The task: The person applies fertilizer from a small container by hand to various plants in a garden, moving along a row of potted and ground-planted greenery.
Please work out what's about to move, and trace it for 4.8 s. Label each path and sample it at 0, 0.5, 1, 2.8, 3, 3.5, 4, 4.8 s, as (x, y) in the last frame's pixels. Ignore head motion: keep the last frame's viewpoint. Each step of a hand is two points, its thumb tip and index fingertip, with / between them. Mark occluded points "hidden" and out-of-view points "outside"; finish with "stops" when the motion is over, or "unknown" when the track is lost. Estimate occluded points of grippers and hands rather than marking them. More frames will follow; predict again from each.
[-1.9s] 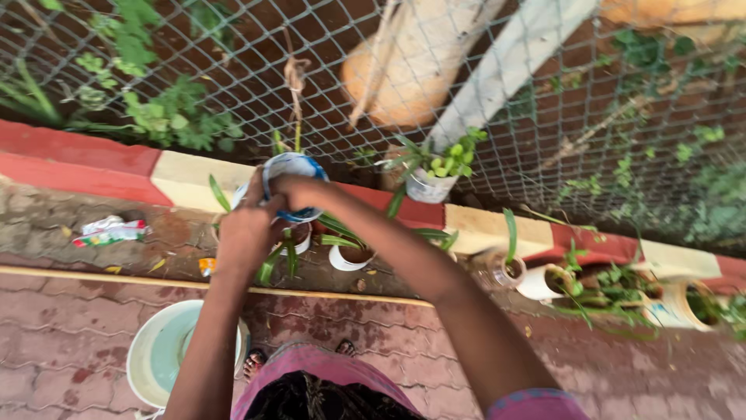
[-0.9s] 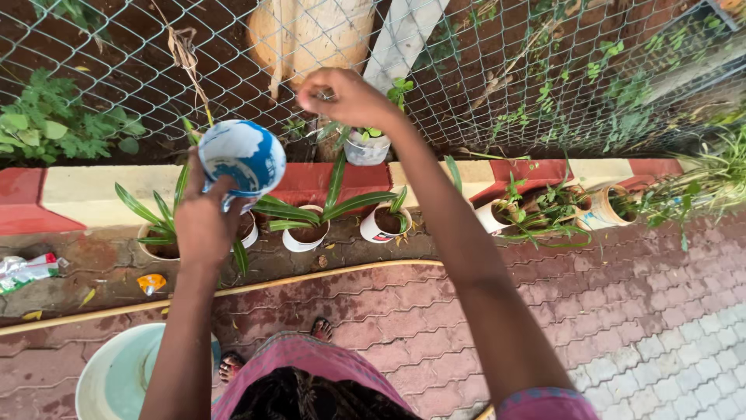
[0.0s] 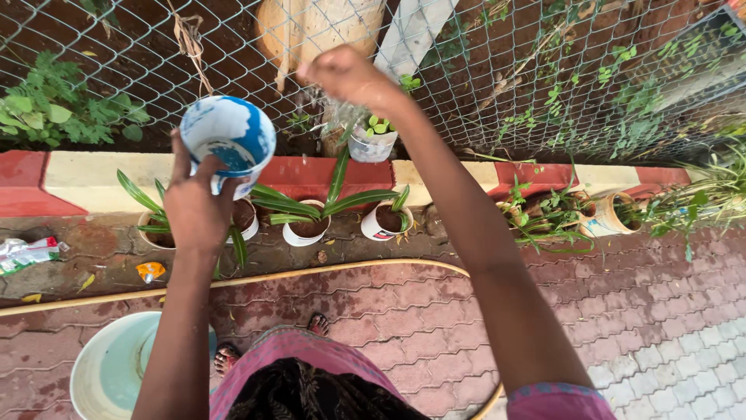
small white and blue plastic tub: (228, 145) (236, 162) (172, 171) outside outside (27, 217) outside (158, 199)
left hand: (239, 179)/(224, 162) (242, 197)/(226, 182) (189, 214)/(175, 197) outside outside (38, 255)/(24, 222) outside (159, 224)/(140, 204)
right hand: (316, 55)/(322, 65) (278, 120)/(269, 115) (165, 104)/(171, 105) outside outside (50, 218)/(57, 218) outside/(8, 118) (170, 207)/(181, 204)

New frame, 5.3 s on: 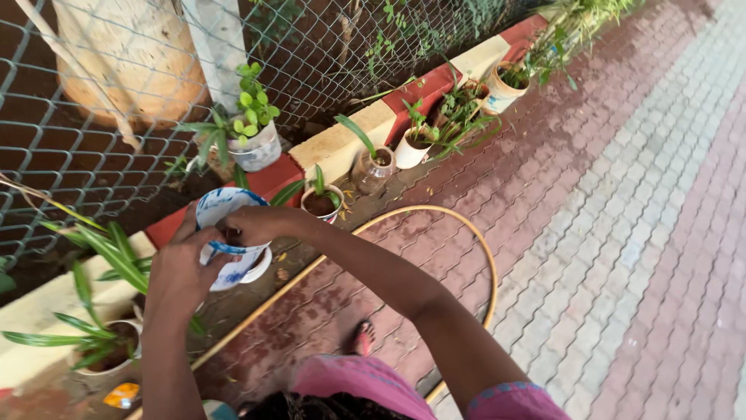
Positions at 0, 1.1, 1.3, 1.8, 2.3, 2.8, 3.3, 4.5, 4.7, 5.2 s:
small white and blue plastic tub: (233, 233) (306, 125) (287, 112) (195, 84) (221, 79) (228, 68) (231, 81) (241, 45) (233, 63) (281, 35)
left hand: (232, 258)/(219, 240) (294, 149)/(302, 133) (277, 135)/(281, 119) (216, 103)/(195, 93) (239, 104)/(231, 87) (247, 83)/(232, 77) (246, 93)/(226, 85) (219, 55)/(205, 45) (209, 73)/(195, 65) (229, 15)/(227, 31)
right hand: (231, 246)/(229, 243) (281, 161)/(271, 155) (264, 148)/(253, 143) outside (235, 94)/(225, 98) outside outside outside outside (240, 36)/(230, 47)

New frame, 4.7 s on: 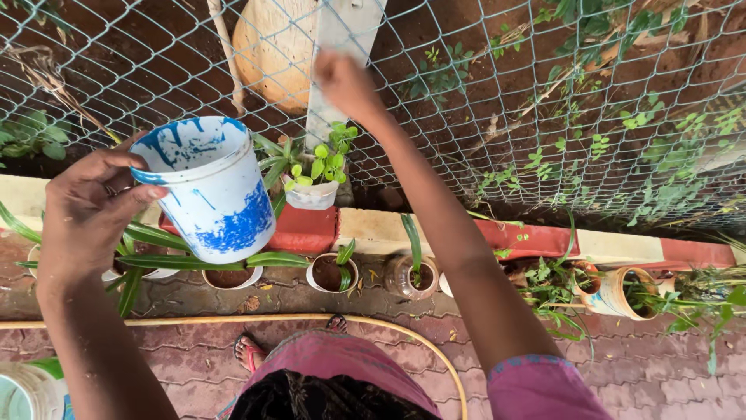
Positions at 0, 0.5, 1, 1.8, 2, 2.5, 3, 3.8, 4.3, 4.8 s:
small white and blue plastic tub: (210, 189) (328, 166) (219, 142) (354, 271) (412, 286) (542, 256) (500, 285) outside outside outside
left hand: (160, 192)/(147, 178) (268, 126)/(277, 128) (115, 121)/(128, 115) (333, 197)/(346, 191) (411, 221)/(420, 213) (499, 253)/(502, 263) (468, 260)/(462, 264) outside outside outside
right hand: (320, 82)/(322, 78) (298, 133)/(282, 137) (322, 35)/(320, 41) (385, 159)/(376, 174) (457, 207)/(446, 214) (518, 251)/(506, 249) (483, 266)/(479, 262) outside outside unknown

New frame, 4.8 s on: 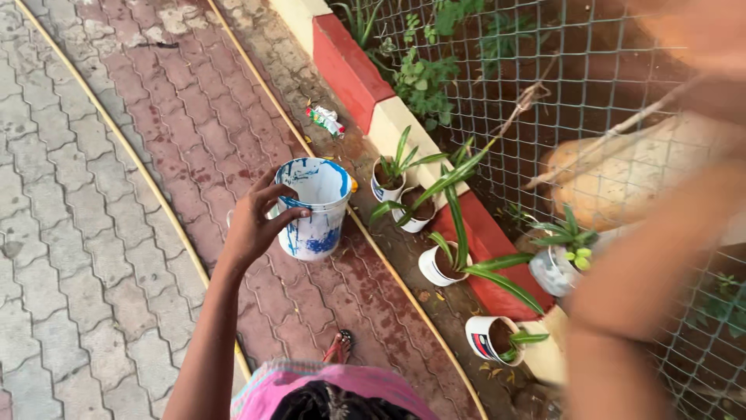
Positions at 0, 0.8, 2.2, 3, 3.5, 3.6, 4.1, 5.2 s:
small white and blue plastic tub: (312, 208) (294, 91) (306, 221) (303, 202) (350, 144) (369, 149) (424, 206) outside
left hand: (308, 214)/(297, 197) (282, 92)/(282, 86) (309, 219)/(301, 201) (289, 192)/(279, 181) (343, 145)/(347, 133) (358, 149)/(367, 138) (405, 202)/(429, 190) (618, 412)/(658, 419)
right hand: (390, 106)/(393, 76) (252, 155)/(254, 139) (311, 229)/(312, 226) (305, 222)/(304, 219) (352, 169)/(349, 162) (363, 175)/(360, 168) (403, 229)/(422, 213) outside

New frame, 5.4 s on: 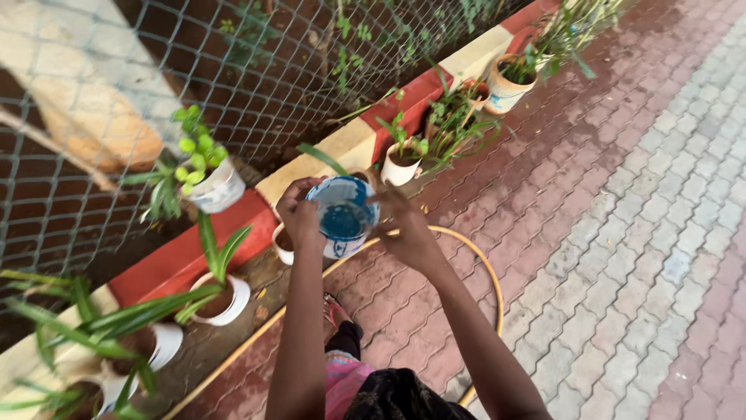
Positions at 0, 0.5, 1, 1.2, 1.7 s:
small white and blue plastic tub: (342, 216) (354, 136) (319, 105) (315, 109) (380, 96)
left hand: (315, 205)/(317, 182) (332, 124)/(330, 108) (294, 97)/(289, 86) (287, 107)/(282, 95) (356, 89)/(352, 78)
right hand: (367, 227)/(369, 202) (345, 138)/(346, 139) outside/(371, 22) (353, 38)/(354, 36) (366, 112)/(369, 115)

